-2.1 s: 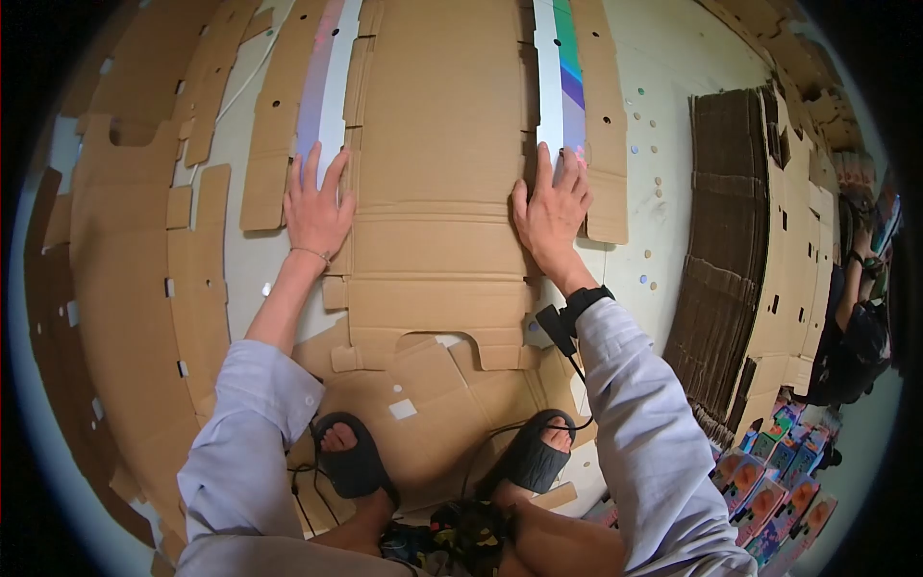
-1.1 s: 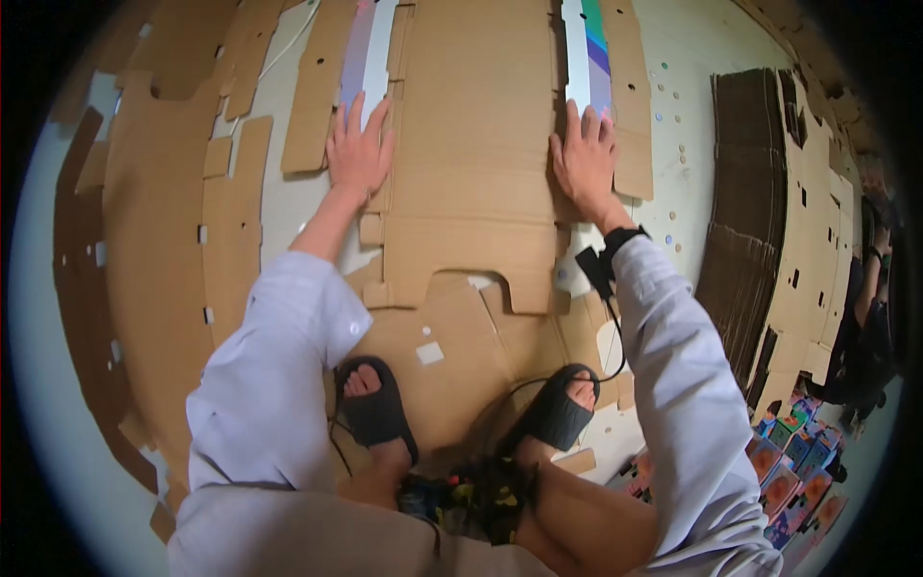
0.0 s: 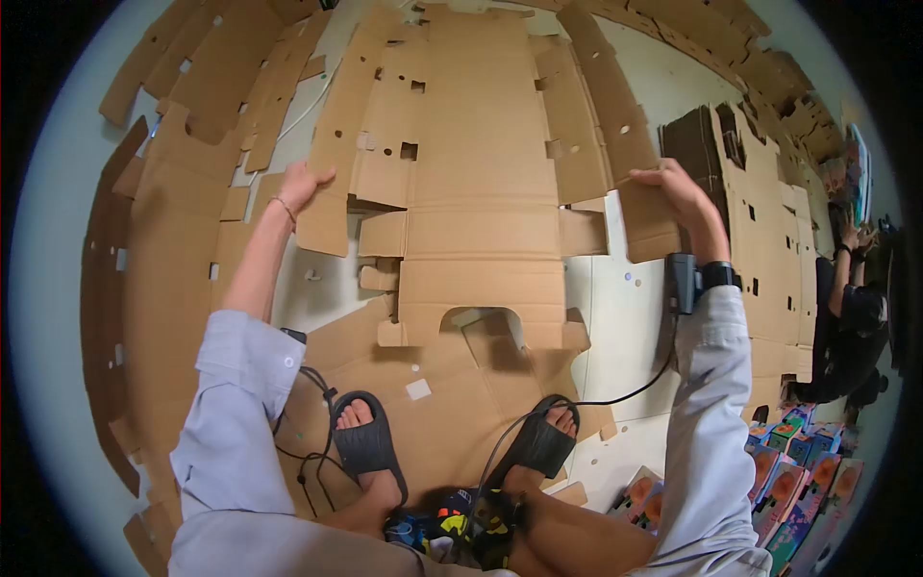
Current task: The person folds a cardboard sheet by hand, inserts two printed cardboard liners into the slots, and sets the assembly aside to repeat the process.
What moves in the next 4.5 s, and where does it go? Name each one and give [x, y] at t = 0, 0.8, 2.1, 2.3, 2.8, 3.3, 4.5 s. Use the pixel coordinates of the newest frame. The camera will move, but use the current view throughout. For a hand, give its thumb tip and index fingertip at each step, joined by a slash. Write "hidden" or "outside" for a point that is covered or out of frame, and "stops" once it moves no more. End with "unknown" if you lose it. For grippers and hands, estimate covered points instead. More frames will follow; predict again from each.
die-cut cardboard box sheet with printed underside: [480, 144] [759, 220] [769, 242] [768, 238] [764, 236] [766, 227] [764, 226]
left hand: [336, 171]/[335, 166] [725, 334]/[718, 316] [509, 325]/[508, 326] [511, 322]/[508, 324] [511, 317]/[509, 323] [431, 228]/[429, 233] [389, 286]/[393, 250]
right hand: [635, 170]/[634, 176] [751, 252]/[765, 250] [729, 264]/[741, 272] [722, 258]/[742, 273] [716, 265]/[739, 276] [722, 272]/[735, 274] [528, 292]/[531, 268]

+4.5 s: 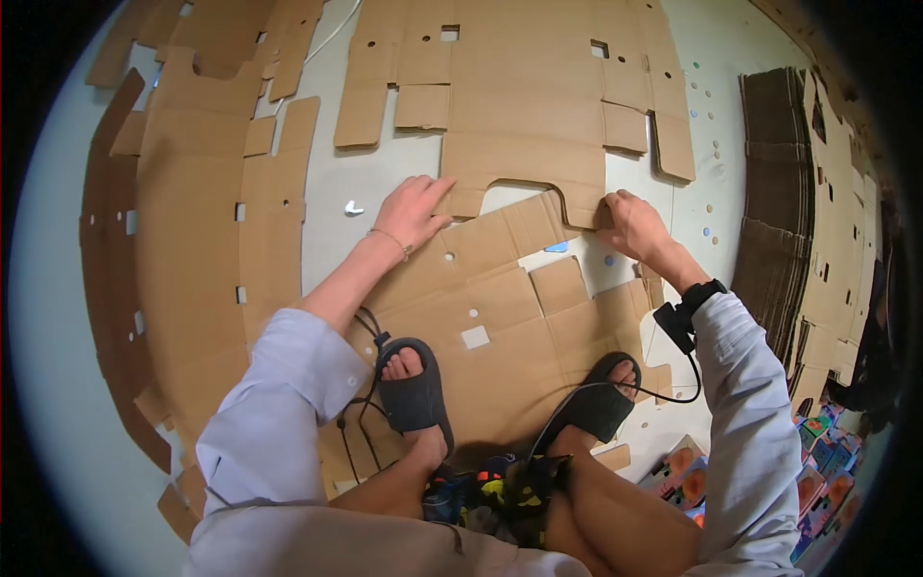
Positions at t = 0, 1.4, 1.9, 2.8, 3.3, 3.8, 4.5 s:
die-cut cardboard box sheet with printed underside: [526, 43] [544, 88] [548, 75] [539, 50] [551, 57] [544, 58] [539, 58]
left hand: [445, 220]/[451, 179] [454, 273]/[467, 235] [474, 188]/[468, 184] [468, 137]/[439, 102] [477, 171]/[459, 122] [484, 114]/[489, 136] [483, 61]/[486, 78]
right hand: [605, 236]/[611, 209] [618, 296]/[626, 272] [693, 235]/[691, 232] [627, 87]/[646, 95] [660, 163]/[659, 140] [625, 129]/[609, 139] [615, 72]/[606, 95]

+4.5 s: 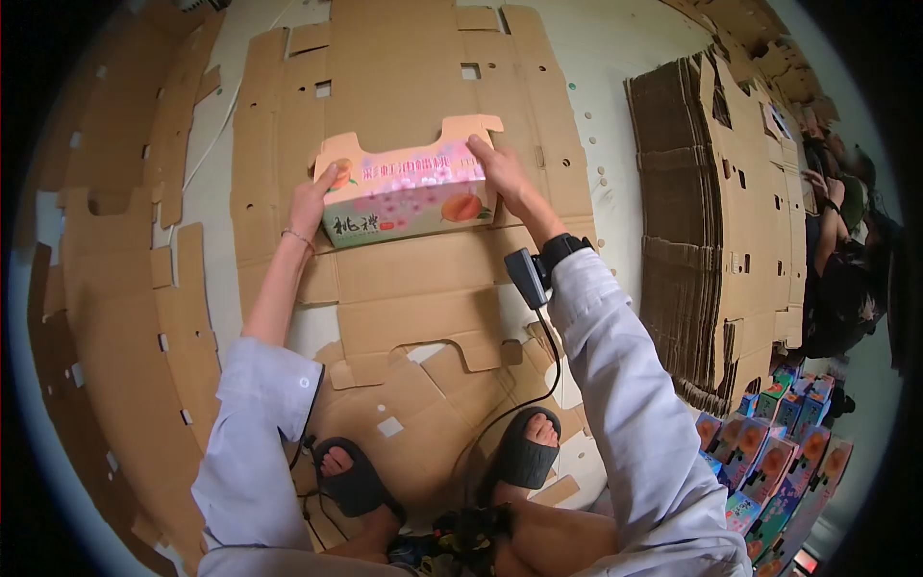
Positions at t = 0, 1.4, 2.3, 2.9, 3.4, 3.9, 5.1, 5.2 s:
die-cut cardboard box sheet with printed underside: [401, 127] [401, 161] [403, 159] [403, 157] [404, 159] [397, 167] stops
left hand: [333, 164]/[344, 174] [239, 255]/[231, 255] [237, 335]/[245, 285] [238, 336]/[237, 301] [220, 277]/[214, 256] [249, 229]/[232, 236] [325, 201]/[297, 167] [335, 199]/[300, 168]
right hand: [470, 136]/[468, 160] [583, 223]/[595, 220] [595, 198]/[595, 205] [583, 194]/[592, 195] [577, 198]/[586, 200] [578, 199]/[584, 204] [479, 189]/[502, 149] [464, 191]/[494, 152]

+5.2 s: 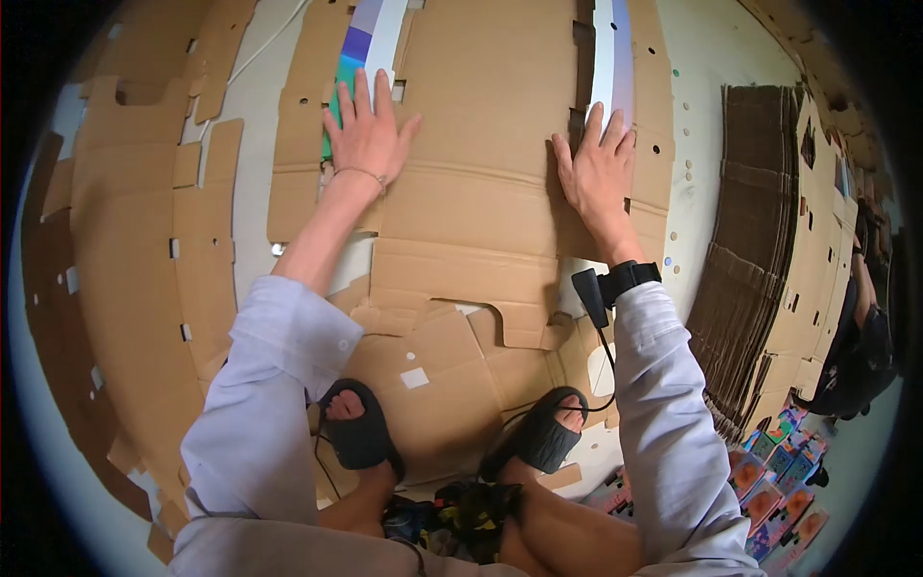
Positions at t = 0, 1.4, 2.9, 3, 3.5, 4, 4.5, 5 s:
die-cut cardboard box sheet with printed underside: [487, 94] [490, 82] [516, 86] [513, 85] [470, 180] stops
left hand: [411, 113]/[378, 70] [377, 93]/[337, 55] [376, 74]/[342, 51] [350, 76]/[325, 53] [356, 195]/[323, 138] [386, 140]/[350, 106] [367, 148]/[333, 121] [369, 151]/[336, 121]
right hand: [560, 140]/[601, 109] [593, 116]/[616, 129] [667, 110]/[675, 95] [672, 125]/[678, 109] [600, 195]/[604, 170] [599, 139]/[621, 124] [570, 137]/[606, 89] [573, 143]/[606, 94]

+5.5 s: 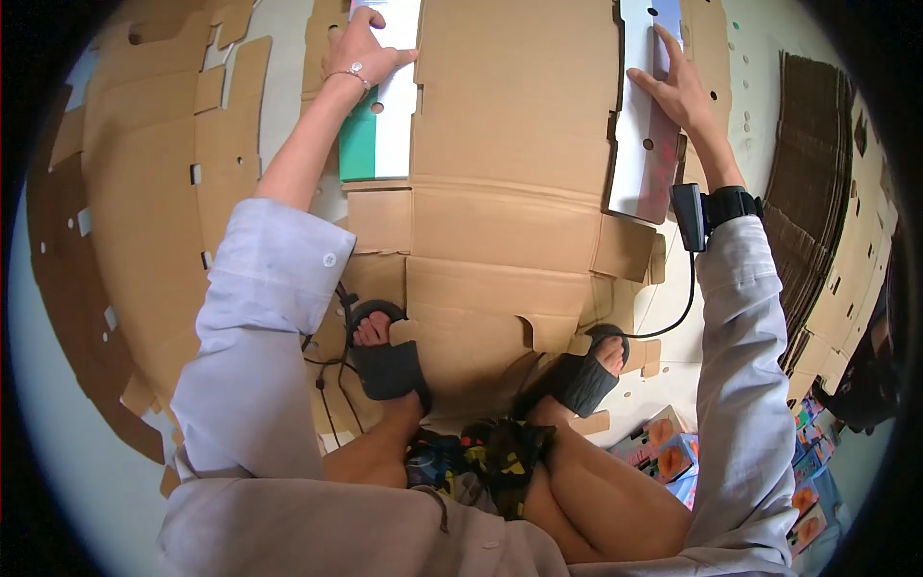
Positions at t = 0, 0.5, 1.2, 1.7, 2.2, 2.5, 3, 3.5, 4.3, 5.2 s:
die-cut cardboard box sheet with printed underside: [516, 94] [510, 93] [504, 89] [521, 29] [527, 24] [526, 21] [523, 22] [529, 30] [524, 66] [513, 77]
left hand: [411, 49]/[377, 29] [402, 37]/[398, 24] [445, 31]/outside outside outside [502, 5]/outside [533, 33]/outside [534, 31]/outside [511, 28]/outside [403, 25]/outside
right hand: [631, 71]/[653, 30] [619, 55]/[626, 20] [620, 49]/[617, 18] [632, 21]/[640, 11] [633, 23]/[635, 13] [588, 15]/outside [539, 29]/outside [541, 25]/outside [555, 26]/outside [693, 67]/[700, 33]

